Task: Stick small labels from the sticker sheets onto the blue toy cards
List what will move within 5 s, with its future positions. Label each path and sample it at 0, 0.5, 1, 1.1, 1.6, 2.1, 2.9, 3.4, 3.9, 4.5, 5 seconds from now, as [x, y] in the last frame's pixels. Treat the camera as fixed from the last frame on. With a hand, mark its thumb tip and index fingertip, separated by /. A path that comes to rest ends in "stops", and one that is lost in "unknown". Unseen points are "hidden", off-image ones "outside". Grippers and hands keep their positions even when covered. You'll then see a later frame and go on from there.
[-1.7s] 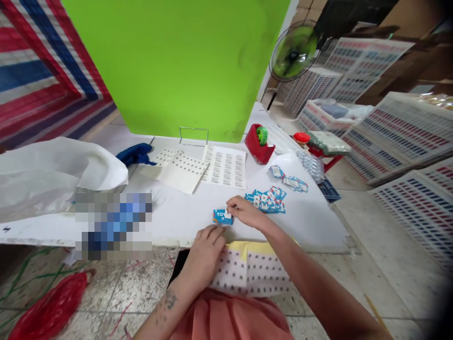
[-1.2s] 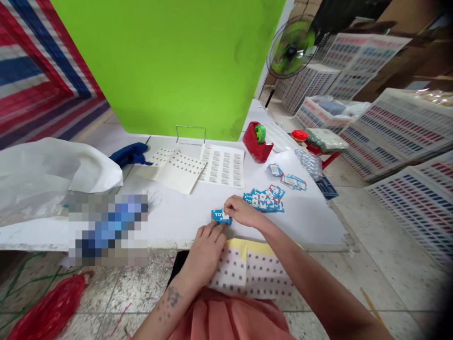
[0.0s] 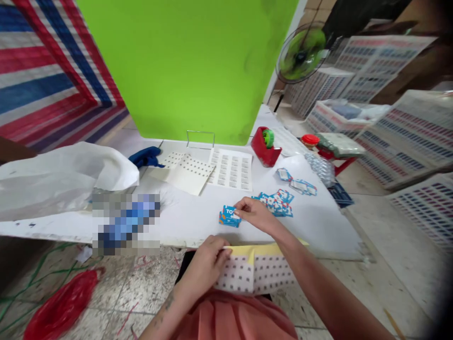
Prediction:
blue TOYS card: [231, 213] [241, 213] [231, 215] [232, 214] [255, 203] [255, 202] [255, 202] [255, 202] [255, 202] hidden hidden
blue TOYS card: [226, 220] [226, 220] [226, 220] [226, 220] [226, 220] [226, 220] [226, 220] [226, 220] [230, 218] [230, 216] [240, 212]
left hand: [228, 248]/[232, 254] [233, 247]/[234, 254] [231, 248]/[232, 253] [231, 248]/[231, 254] [227, 242]/[226, 245] [229, 243]/[232, 243] [228, 244]/[232, 249] [230, 244]/[237, 241] [230, 242]/[237, 237] [230, 246]/[237, 246] [229, 245]/[230, 255]
right hand: [237, 211]/[239, 211] [245, 214]/[243, 205] [234, 212]/[235, 211] [235, 210]/[235, 210] [261, 204]/[256, 201] [231, 244]/[222, 240] [240, 221]/[239, 222] [237, 211]/[238, 216] [236, 211]/[237, 215] [237, 213]/[238, 213] [244, 211]/[245, 204]

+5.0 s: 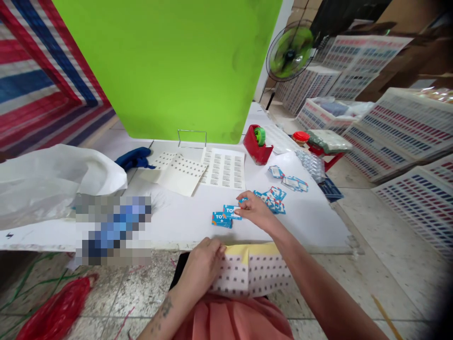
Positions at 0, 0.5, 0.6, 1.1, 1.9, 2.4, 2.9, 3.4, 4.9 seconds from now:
yellow-backed sticker sheet: [252, 269] [244, 266] [245, 268] [244, 267] [245, 265] [246, 265] [248, 262] stops
blue TOYS card: [232, 212] [248, 197] stops
left hand: [221, 246]/[223, 256] [213, 237]/[215, 233] [212, 239]/[214, 233] [150, 238]/[139, 220] [126, 232]/[111, 214] [128, 228]/[113, 214] [111, 242]/[96, 235] [126, 246]/[84, 248] [175, 237]/[169, 222]
right hand: [236, 211]/[237, 203] [248, 219]/[247, 219] [246, 229]/[244, 228] [243, 233]/[242, 231] stops

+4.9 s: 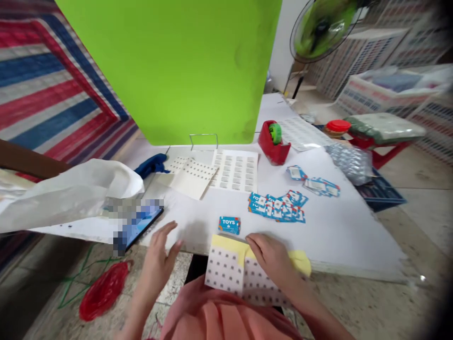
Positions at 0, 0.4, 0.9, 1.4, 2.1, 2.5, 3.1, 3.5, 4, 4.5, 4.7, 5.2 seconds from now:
yellow-backed sticker sheet: [251, 271] [254, 286] [228, 270] [229, 274] [228, 276] [220, 264] [207, 284] [210, 276] [212, 279] [212, 280] [211, 279] [209, 283]
left hand: [178, 240]/[175, 225] [218, 249]/[211, 228] [195, 245]/[194, 233] [183, 258]/[177, 254] [190, 266]/[191, 254] [182, 260]/[184, 259] [213, 258]/[216, 241] [224, 248]/[225, 253] [222, 245]/[222, 255] [223, 244]/[222, 255] [223, 243]/[222, 254] [230, 259]/[234, 258]
right hand: [251, 240]/[248, 242] [248, 247]/[245, 248] [277, 238]/[275, 226] [270, 247]/[279, 245] [266, 259]/[262, 247] [262, 252]/[258, 253] [236, 251]/[237, 259] [248, 248]/[243, 247] [246, 246]/[239, 245] [247, 247]/[241, 243] [248, 247]/[245, 250] [239, 219]/[241, 223]

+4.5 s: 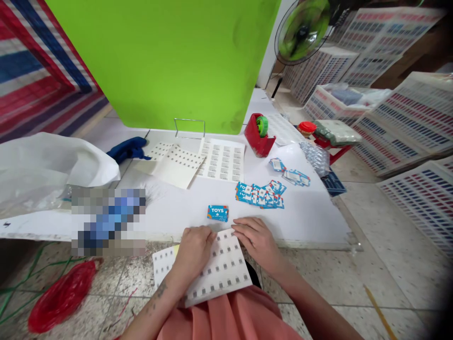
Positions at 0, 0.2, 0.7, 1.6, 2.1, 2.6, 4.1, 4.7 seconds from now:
yellow-backed sticker sheet: [203, 267] [202, 267] [199, 270] [195, 266] [194, 264] [191, 269] [195, 253] [194, 256]
blue TOYS card: [218, 212] [218, 212] [218, 212] [218, 212] [217, 213] [218, 213] [246, 193] [248, 196]
blue TOYS card: hidden hidden hidden hidden hidden [222, 219] [217, 211] [217, 211]
left hand: [213, 232]/[212, 242] [213, 231]/[212, 241] [220, 245]/[223, 244] [219, 241]/[222, 238] [221, 237]/[222, 235] [215, 244]/[218, 244] [220, 234]/[224, 233] [215, 234]/[215, 239]
right hand: [237, 232]/[231, 229] [238, 232]/[235, 236] [228, 207]/[230, 211] [225, 205]/[224, 209] [225, 206]/[224, 209] [226, 207]/[225, 209] [250, 191]/[248, 187] [252, 200]/[247, 195]

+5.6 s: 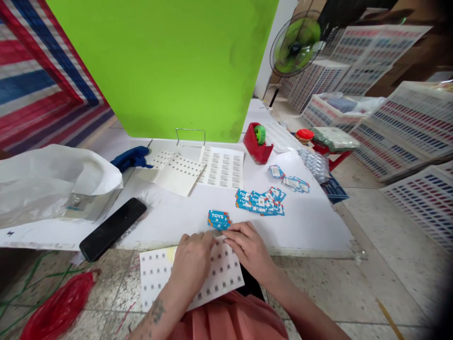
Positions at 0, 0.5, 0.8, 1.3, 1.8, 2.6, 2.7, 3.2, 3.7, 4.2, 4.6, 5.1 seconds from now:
yellow-backed sticker sheet: [192, 274] [190, 276] [186, 282] [186, 267] [192, 269] [191, 271] [192, 271] [193, 268] stops
left hand: [209, 240]/[211, 248] [205, 241]/[207, 247] [204, 247]/[206, 253] [209, 236]/[211, 234] [215, 241]/[218, 244] [220, 248]/[221, 246] [220, 247]/[221, 244] [219, 245]/[222, 243] [220, 245]/[223, 242] [219, 245]/[223, 241] [221, 242]/[223, 242] [218, 253]/[221, 252]
right hand: [229, 239]/[220, 232] [232, 225]/[227, 219] [219, 234]/[214, 203] [222, 228]/[217, 203] [223, 228]/[218, 201] [225, 227]/[219, 203] [226, 224]/[223, 201] [225, 213]/[225, 216] [223, 213]/[224, 216] [223, 214]/[224, 216] [223, 217]/[223, 215] [224, 212]/[226, 212]

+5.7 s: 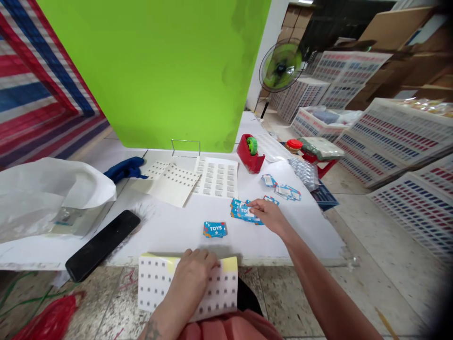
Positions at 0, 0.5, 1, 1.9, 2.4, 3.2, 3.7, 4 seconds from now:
yellow-backed sticker sheet: [188, 284] [189, 271] [193, 287] [198, 274] [197, 274] [196, 279] stops
blue TOYS card: [215, 229] [215, 229] [215, 229] [215, 229] [214, 229] [218, 226] [218, 228] [218, 238]
left hand: [212, 262]/[213, 269] [210, 250]/[210, 250] [203, 250]/[207, 258] [217, 259]/[221, 255] [219, 254]/[221, 251] [216, 263]/[218, 263] [214, 265]/[217, 264] [213, 269]/[217, 267]
right hand: [250, 209]/[247, 207] [227, 249]/[221, 248] [223, 252]/[217, 253] [223, 223]/[222, 227] [222, 223]/[222, 226] [222, 224]/[225, 221] [221, 227]/[220, 223] [221, 233]/[221, 232]

